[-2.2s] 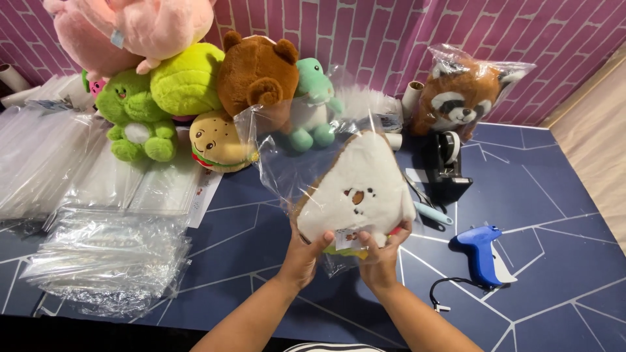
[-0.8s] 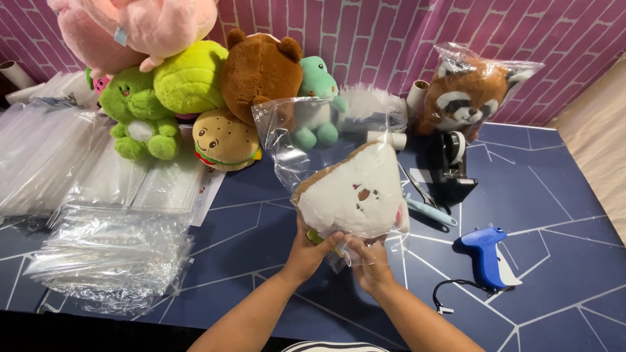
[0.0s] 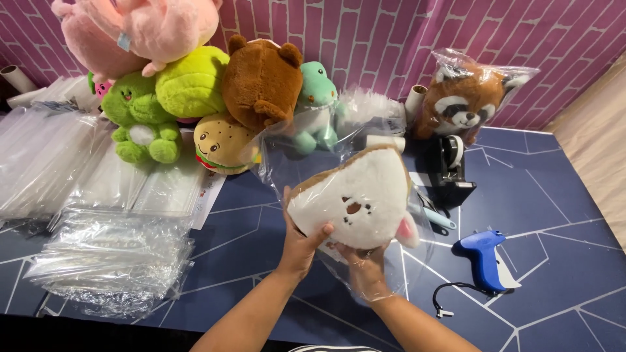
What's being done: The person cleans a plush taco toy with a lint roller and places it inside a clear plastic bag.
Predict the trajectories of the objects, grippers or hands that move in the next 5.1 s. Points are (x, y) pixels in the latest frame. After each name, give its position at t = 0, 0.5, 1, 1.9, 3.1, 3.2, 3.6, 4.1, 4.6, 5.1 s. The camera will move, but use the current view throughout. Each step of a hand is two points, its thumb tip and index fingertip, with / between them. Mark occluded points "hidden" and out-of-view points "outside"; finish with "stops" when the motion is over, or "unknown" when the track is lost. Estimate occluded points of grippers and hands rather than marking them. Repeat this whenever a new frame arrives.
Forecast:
white plush taco toy with animal face: (356, 200) (357, 203) (352, 201) (334, 200) (351, 193) (352, 193) (335, 210) (307, 237) (292, 228) (296, 234)
clear plastic bag: (342, 196) (343, 197) (347, 198) (339, 212) (364, 226) (365, 226) (361, 229) (336, 250) (323, 239) (328, 247)
left hand: (329, 226)/(285, 190) (303, 226)/(285, 190) (305, 217)/(237, 200) (417, 250)/(421, 238) (329, 238)/(323, 221) (332, 238)/(322, 221) (260, 191)/(276, 186) (286, 217)/(279, 207) (275, 202)/(274, 199) (279, 207)/(282, 205)
right hand: (337, 244)/(375, 214) (337, 244)/(364, 208) (342, 239)/(362, 207) (358, 227)/(361, 223) (364, 226)/(365, 224) (363, 224)/(364, 222) (360, 224)/(364, 223) (344, 223)/(332, 231) (340, 272)/(338, 256) (335, 250)/(343, 239)

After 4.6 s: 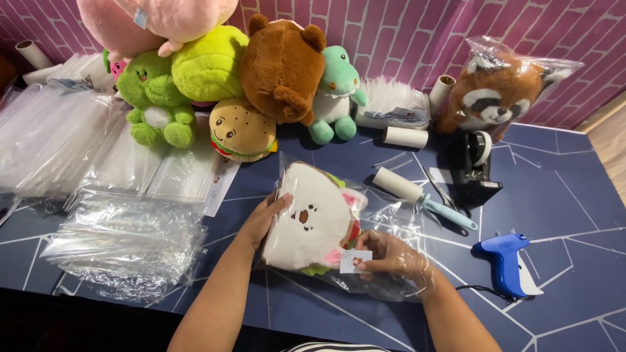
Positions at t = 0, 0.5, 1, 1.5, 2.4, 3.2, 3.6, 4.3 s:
white plush taco toy with animal face: (309, 222) (312, 229) (316, 230) (317, 230) (318, 230) (314, 223) (314, 220) (340, 204)
clear plastic bag: (340, 235) (346, 243) (347, 245) (347, 245) (352, 246) (347, 234) (348, 227) (370, 182)
left hand: (293, 194)/(291, 190) (297, 200)/(299, 197) (300, 203)/(303, 201) (298, 203)/(303, 201) (302, 210)/(291, 195) (294, 197)/(292, 195) (295, 195)/(294, 200) (268, 199)/(276, 179)
right hand: (356, 270)/(354, 252) (353, 247)/(361, 236) (343, 253)/(351, 246) (341, 259)/(337, 249) (348, 242)/(356, 213) (479, 195)/(428, 193) (448, 190)/(435, 197) (378, 223)/(376, 205)

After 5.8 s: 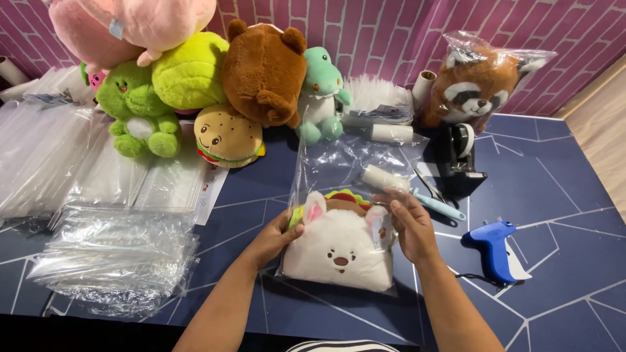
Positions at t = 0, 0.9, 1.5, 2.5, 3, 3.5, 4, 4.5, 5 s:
white plush taco toy with animal face: (340, 242) (338, 241) (333, 237) (333, 255) (314, 256) (325, 251) (325, 240) (320, 225) (319, 214)
clear plastic bag: (348, 209) (342, 210) (339, 215) (336, 224) (319, 229) (332, 223) (329, 207) (322, 196) (321, 181)
left hand: (305, 225)/(304, 206) (278, 160)/(276, 157) (272, 176)/(279, 161) (270, 199)/(254, 192) (263, 195)/(232, 202) (279, 183)/(242, 188) (269, 180)/(234, 167) (253, 169)/(211, 108) (271, 173)/(272, 160)
right hand: (394, 204)/(385, 189) (441, 155)/(440, 148) (446, 193)/(439, 189) (429, 170)/(426, 161) (419, 163)/(426, 166) (430, 152)/(438, 161) (436, 142)/(436, 151) (404, 147)/(432, 114) (369, 175)/(380, 142)

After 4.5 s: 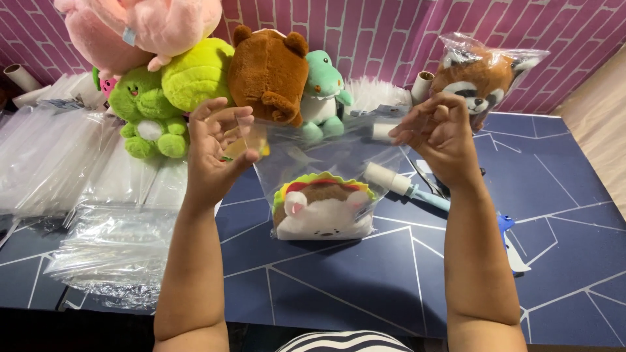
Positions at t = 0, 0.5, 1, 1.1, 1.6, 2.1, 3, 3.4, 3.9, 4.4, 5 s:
white plush taco toy with animal face: (323, 208) (322, 203) (320, 202) (321, 202) (320, 200) (320, 190) (326, 189) (326, 191) (328, 193) (329, 191) (333, 194)
clear plastic bag: (325, 181) (323, 172) (321, 171) (321, 172) (319, 170) (321, 156) (327, 165) (328, 174) (329, 184) (331, 181) (335, 181)
left hand: (260, 155)/(221, 99) (276, 165)/(277, 153) (263, 162)/(271, 157) (262, 162)/(270, 158) (259, 157)/(265, 157) (261, 145)/(258, 150) (266, 151)/(273, 144) (272, 164)/(269, 148) (276, 157)/(272, 154) (273, 155)/(276, 147) (276, 157)/(280, 152)
right hand: (401, 135)/(426, 103) (369, 165)/(379, 134) (382, 147)/(383, 145) (382, 145)/(386, 144) (383, 147)/(396, 141) (382, 156)/(384, 141) (391, 149)/(400, 133) (388, 155)/(396, 139) (388, 160)/(394, 157) (387, 157)/(392, 147) (420, 139)/(419, 130)

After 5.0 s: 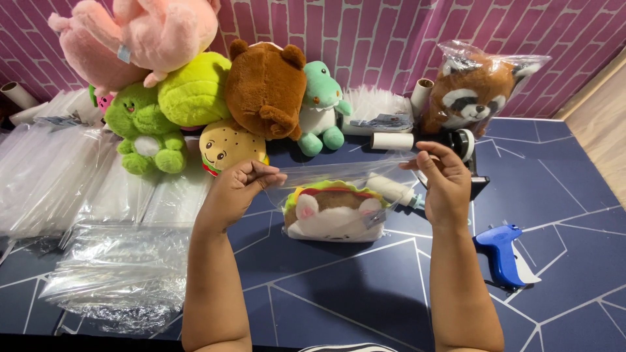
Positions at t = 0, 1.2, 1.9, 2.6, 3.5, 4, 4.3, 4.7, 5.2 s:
clear plastic bag: (336, 198) (333, 195) (334, 197) (333, 198) (334, 208) (336, 207) (336, 209) (333, 214) (333, 214)
left hand: (275, 175)/(279, 170) (273, 165)/(252, 161) (276, 170)/(276, 168) (281, 185)/(271, 168) (278, 189)/(273, 186) (274, 176)/(277, 178) (271, 182)/(291, 178) (265, 185)/(287, 182) (265, 183)/(286, 189)
right hand: (423, 153)/(421, 143) (399, 157)/(404, 162) (401, 160)/(398, 160) (389, 179)/(398, 160) (396, 181)/(403, 179) (399, 173)/(400, 171) (397, 177)/(390, 171) (396, 177)/(383, 173) (374, 193)/(379, 178)

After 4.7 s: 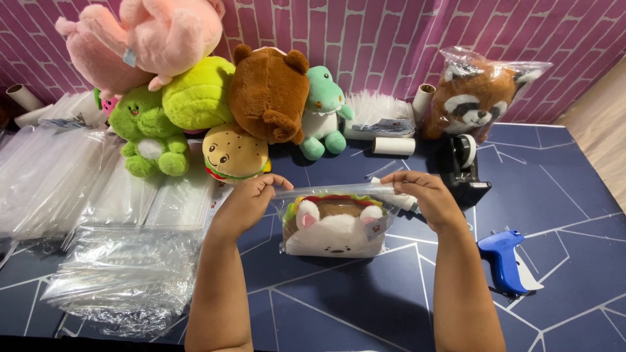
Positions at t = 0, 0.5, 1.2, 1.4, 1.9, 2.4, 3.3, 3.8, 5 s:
white plush taco toy with animal face: (334, 227) (334, 226) (334, 227) (335, 227) (336, 231) (335, 232) (336, 234) (336, 241) (333, 243)
clear plastic bag: (334, 221) (334, 221) (334, 223) (335, 224) (336, 226) (335, 229) (336, 230) (336, 237) (334, 240)
left hand: (267, 192)/(288, 188) (267, 190)/(287, 195) (291, 198)/(288, 198) (288, 197)/(282, 198) (337, 200)/(337, 194) (336, 202)/(334, 198) (329, 212)/(308, 205) (303, 199)/(304, 208) (335, 210)/(329, 215)
right hand: (397, 185)/(384, 181) (374, 200)/(380, 186) (376, 197)/(378, 194) (373, 197)/(375, 195) (373, 199)/(376, 198) (351, 204)/(350, 195) (352, 208)/(363, 203) (345, 213)/(363, 216) (349, 201)/(360, 208)

